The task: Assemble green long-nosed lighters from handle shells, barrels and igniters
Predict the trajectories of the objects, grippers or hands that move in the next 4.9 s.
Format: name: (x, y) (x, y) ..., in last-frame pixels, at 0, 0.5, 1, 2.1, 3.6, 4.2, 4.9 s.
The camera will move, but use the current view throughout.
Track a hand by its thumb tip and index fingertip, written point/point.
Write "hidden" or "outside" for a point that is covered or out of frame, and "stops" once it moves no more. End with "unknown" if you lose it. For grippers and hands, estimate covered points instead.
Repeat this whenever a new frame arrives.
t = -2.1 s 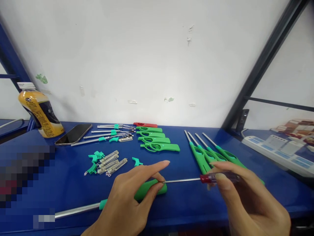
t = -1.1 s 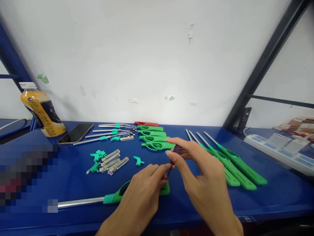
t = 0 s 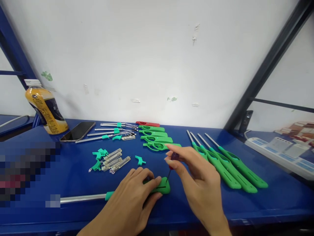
small screwdriver with red and clear purple handle: (172, 164) (173, 163) (170, 167) (171, 163) (166, 168) (168, 169) (181, 159)
right hand: (172, 160)/(166, 146) (173, 158)/(169, 146) (174, 161)/(168, 152) (171, 159)/(171, 145) (170, 162)/(167, 149) (177, 164)/(165, 148) (187, 157)/(188, 158)

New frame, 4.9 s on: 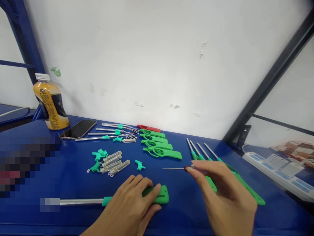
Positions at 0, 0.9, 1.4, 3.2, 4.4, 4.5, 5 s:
small screwdriver with red and clear purple handle: (187, 168) (161, 174) stops
green long-nosed lighter: (115, 200) (107, 202) hidden (162, 162) (187, 158) (196, 158) (189, 167)
left hand: (155, 202)/(163, 187) (147, 195)/(156, 189) (146, 199)/(148, 186) (126, 183)/(153, 175) (137, 185)/(152, 185) (137, 185)/(152, 186) (138, 184)/(153, 188)
right hand: (190, 167)/(191, 168) (154, 195)/(153, 180) (161, 192)/(159, 184) (171, 180)/(171, 168) (184, 172)/(181, 162) (191, 170)/(185, 160) (188, 173)/(181, 166)

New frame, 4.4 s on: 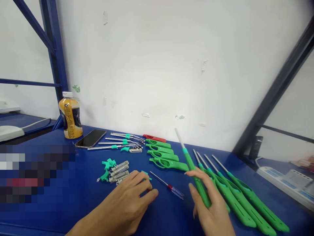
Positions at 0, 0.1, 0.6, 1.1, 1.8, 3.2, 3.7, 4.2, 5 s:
green long-nosed lighter: (192, 169) (202, 170) (196, 180) (197, 184) stops
green handle shell half, smooth outer side showing: (169, 164) (169, 164) (169, 164) (168, 164) (165, 166) (169, 175) stops
metal barrel with teal collar and wired igniter: (113, 147) (113, 147) (113, 147) (113, 147) (113, 147) (113, 147) (114, 147) (116, 146) (115, 209)
left hand: (144, 196)/(159, 197) (144, 196)/(159, 198) (146, 195)/(160, 200) (144, 194)/(156, 199) (142, 187)/(152, 191) (117, 149)/(119, 142) (115, 151)/(116, 144) (115, 152)/(119, 145) (108, 211)/(123, 202)
right hand: (192, 185)/(188, 175) (198, 184)/(192, 172) (196, 186)/(189, 179) (181, 170)/(179, 161) (175, 172)/(175, 165) (177, 187)/(173, 178) (155, 214)/(149, 202) unknown

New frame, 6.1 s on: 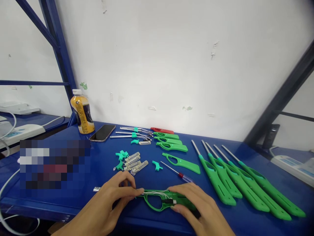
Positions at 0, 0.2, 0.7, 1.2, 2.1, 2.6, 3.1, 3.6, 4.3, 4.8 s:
left hand: (134, 189)/(139, 198) (134, 190)/(142, 197) (135, 191)/(146, 200) (133, 193)/(140, 200) (125, 191)/(147, 190) (126, 192)/(147, 190) (125, 193)/(147, 189) stops
right hand: (173, 203)/(167, 192) (174, 203)/(168, 192) (175, 202)/(167, 191) (174, 202)/(167, 194) (174, 201)/(170, 202) (175, 198)/(172, 203) (175, 200)/(171, 205) (173, 202)/(169, 204) (172, 198)/(172, 202) (172, 199)/(172, 201)

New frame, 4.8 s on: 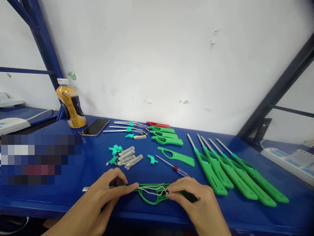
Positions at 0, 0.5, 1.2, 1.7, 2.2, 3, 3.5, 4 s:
left hand: (119, 189)/(141, 182) (119, 190)/(139, 183) (119, 188)/(140, 183) (120, 190)/(140, 183) (125, 192)/(140, 182) (131, 191)/(147, 179) (164, 187)/(171, 194) (161, 181)/(166, 193)

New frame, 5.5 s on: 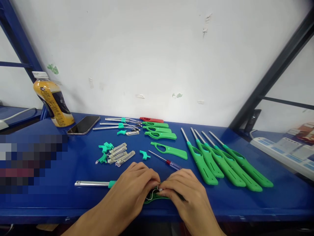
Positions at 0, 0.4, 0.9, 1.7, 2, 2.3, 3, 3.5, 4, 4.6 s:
metal barrel with teal collar and wired igniter: (113, 184) (110, 186) (109, 189) (104, 194) (104, 193) (105, 193) (106, 193) (105, 194) stops
left hand: (153, 176)/(158, 188) (154, 181)/(157, 189) (151, 179)/(157, 191) (152, 180)/(156, 188) (151, 178)/(153, 189) (151, 178)/(154, 189) (151, 177)/(154, 190) (150, 183)/(159, 194) (149, 180)/(155, 189) (150, 179)/(156, 189)

